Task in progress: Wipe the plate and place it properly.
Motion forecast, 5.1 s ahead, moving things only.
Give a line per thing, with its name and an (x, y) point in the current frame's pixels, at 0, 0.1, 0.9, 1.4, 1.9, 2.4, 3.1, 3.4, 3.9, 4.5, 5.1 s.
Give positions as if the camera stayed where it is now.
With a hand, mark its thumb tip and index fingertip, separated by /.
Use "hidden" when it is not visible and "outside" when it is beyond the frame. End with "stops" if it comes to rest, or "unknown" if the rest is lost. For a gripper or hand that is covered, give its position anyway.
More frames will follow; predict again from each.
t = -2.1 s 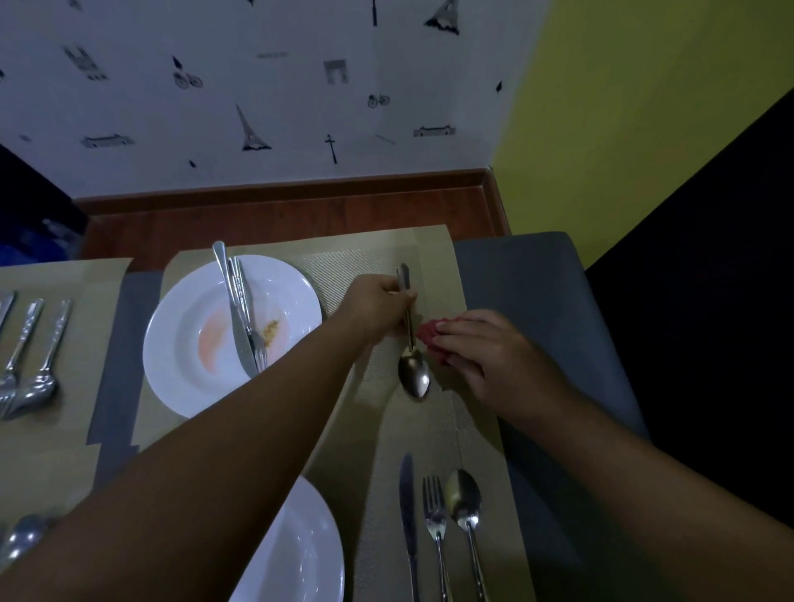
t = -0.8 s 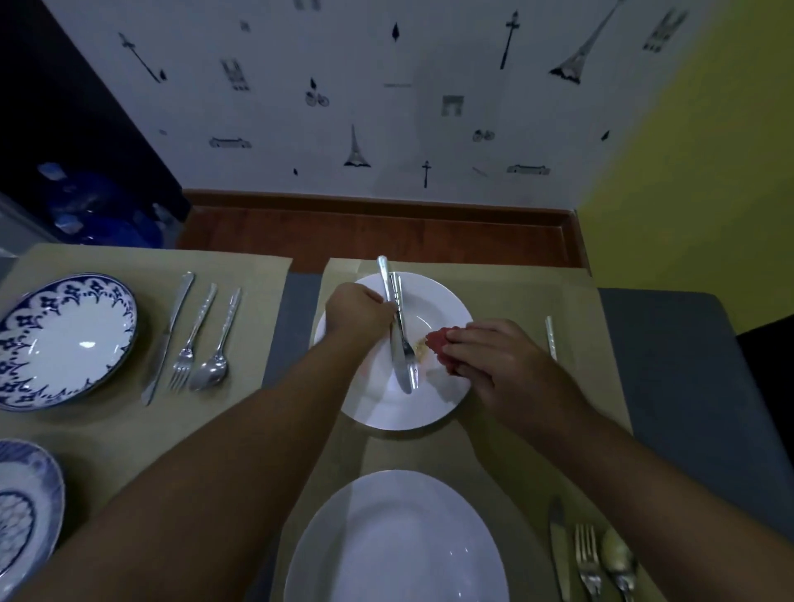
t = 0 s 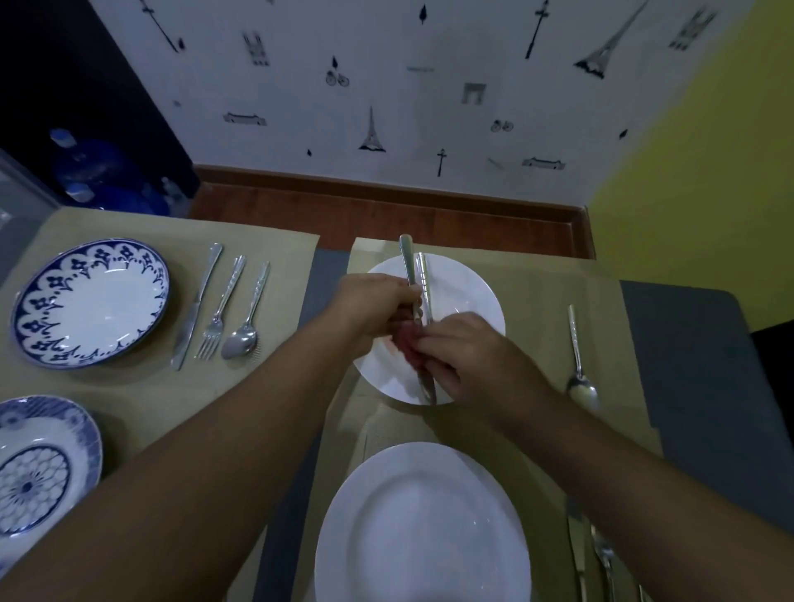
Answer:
silver table knife: (417, 319) (410, 320) (410, 320) (402, 318) (420, 346) (415, 333) (416, 339) (448, 349) (536, 355) (538, 364) (530, 344)
red cloth: (409, 343) (400, 384) (407, 389) (406, 373) (417, 354) (414, 361) (423, 377) (471, 376) (593, 407) (620, 409) (596, 404)
left hand: (417, 296)/(419, 297) (410, 294)/(410, 296) (411, 293)/(415, 297) (405, 297)/(405, 303) (423, 310)/(423, 315) (419, 298)/(423, 304) (423, 310)/(427, 311) (462, 310)/(454, 311) (543, 332)/(540, 323) (563, 379)/(554, 351) (553, 390)/(542, 343)
right hand: (424, 361)/(407, 344) (422, 408)/(399, 383) (427, 405)/(403, 390) (431, 389)/(406, 371) (440, 383)/(406, 369) (430, 402)/(399, 387) (453, 403)/(416, 396) (499, 404)/(466, 395) (615, 432)/(586, 424) (646, 443)/(621, 428) (621, 434)/(596, 419)

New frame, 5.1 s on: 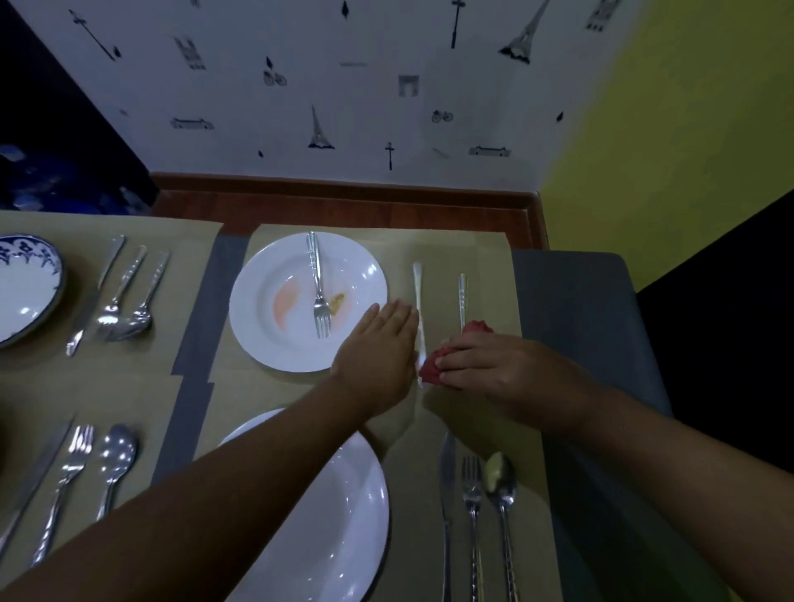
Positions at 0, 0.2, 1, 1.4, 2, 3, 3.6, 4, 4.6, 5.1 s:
silver fork: (319, 287) (319, 287) (313, 285) (298, 278) (281, 275) (288, 303) (278, 282) (272, 297) (349, 305) (443, 323)
red cloth: (444, 357) (405, 341) (305, 302) (281, 328) (275, 338) (268, 329) (262, 366) (266, 367) (344, 352) (476, 357)
left hand: (423, 352)/(418, 309) (334, 300)/(328, 286) (314, 268)/(319, 267) (295, 259)/(300, 265) (280, 257)/(287, 266) (289, 272)/(294, 276) (271, 249)/(284, 255) (270, 254)/(283, 266) (347, 282)/(356, 280) (446, 294)/(444, 290)
right hand: (469, 385)/(441, 370) (426, 368)/(403, 355) (326, 308)/(310, 307) (307, 347)/(275, 334) (306, 359)/(271, 341) (291, 344)/(266, 331) (289, 388)/(265, 378) (291, 381)/(269, 375) (372, 377)/(343, 357) (502, 369)/(476, 359)

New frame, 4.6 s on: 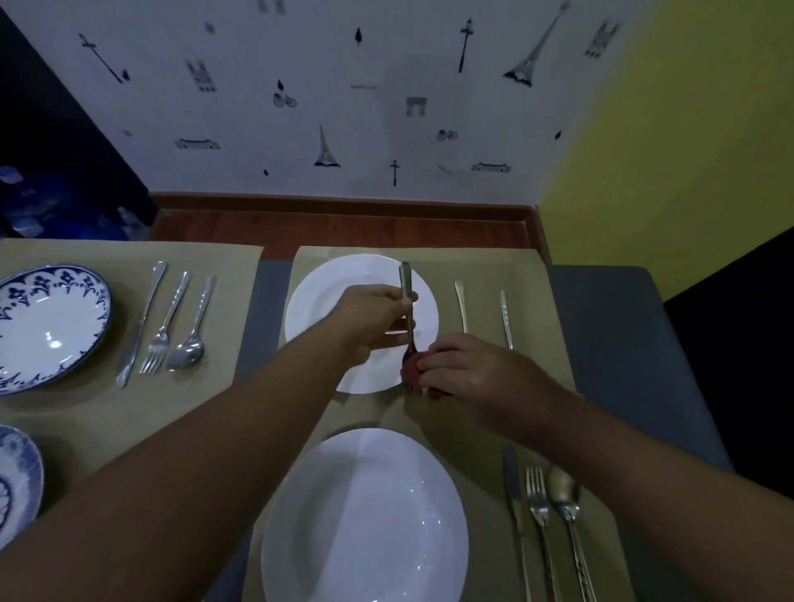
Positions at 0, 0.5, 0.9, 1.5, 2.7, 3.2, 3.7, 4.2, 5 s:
silver fork: (409, 325) (495, 338) (496, 346) (478, 334) stops
white plate: (361, 323) (361, 323) (361, 323) (361, 323) (376, 340) (421, 373) (438, 427) (383, 454) (417, 494)
red cloth: (418, 372) (540, 371) (553, 374) (511, 365) (347, 356) (355, 390) (432, 410) (376, 487) (341, 426)
left hand: (409, 303)/(415, 301) (494, 310)/(490, 306) (487, 325)/(487, 318) (451, 307)/(474, 319) (303, 330)/(314, 326) (322, 365)/(348, 369) (329, 431)/(355, 426) (262, 441)/(291, 435) (276, 476)/(306, 472)
right hand: (446, 396)/(419, 378) (567, 382)/(538, 373) (580, 388)/(550, 377) (533, 379)/(504, 368) (364, 380)/(355, 364) (364, 421)/(347, 391) (429, 422)/(433, 414) (367, 502)/(342, 446) (343, 440)/(336, 391)

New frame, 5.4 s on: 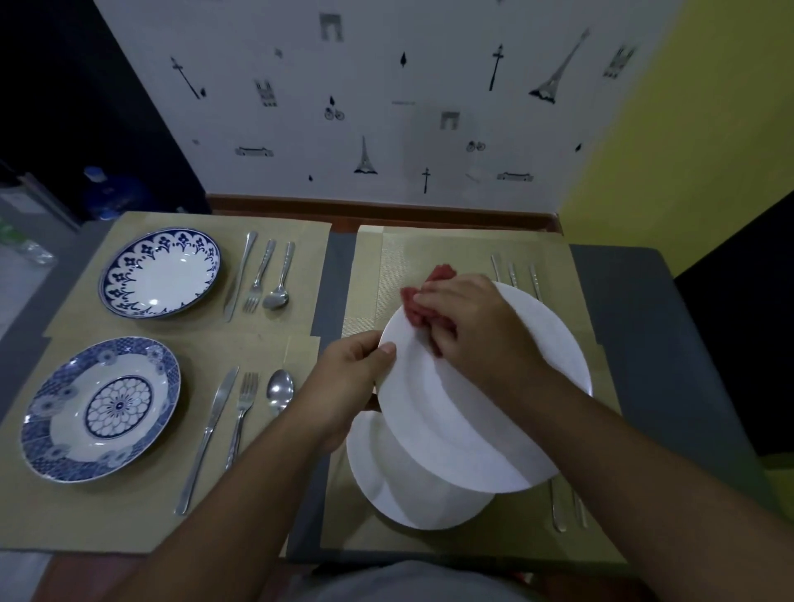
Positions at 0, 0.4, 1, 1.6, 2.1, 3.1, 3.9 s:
white plate: (484, 385) (452, 348) (444, 338) (433, 315) (421, 278) stops
red cloth: (424, 305) (461, 318) (457, 329) (434, 338) (434, 279) (501, 306) (721, 498)
left hand: (390, 344)/(413, 345) (370, 326)/(389, 320) (364, 312)/(384, 310) (366, 294)/(381, 294) (369, 271)/(372, 269) (397, 283)/(413, 308) (638, 404)/(632, 431)
right hand: (430, 317)/(422, 298) (464, 319)/(453, 310) (464, 339)/(464, 320) (444, 349)/(438, 343) (442, 288)/(435, 272) (502, 314)/(495, 295) (699, 495)/(719, 475)

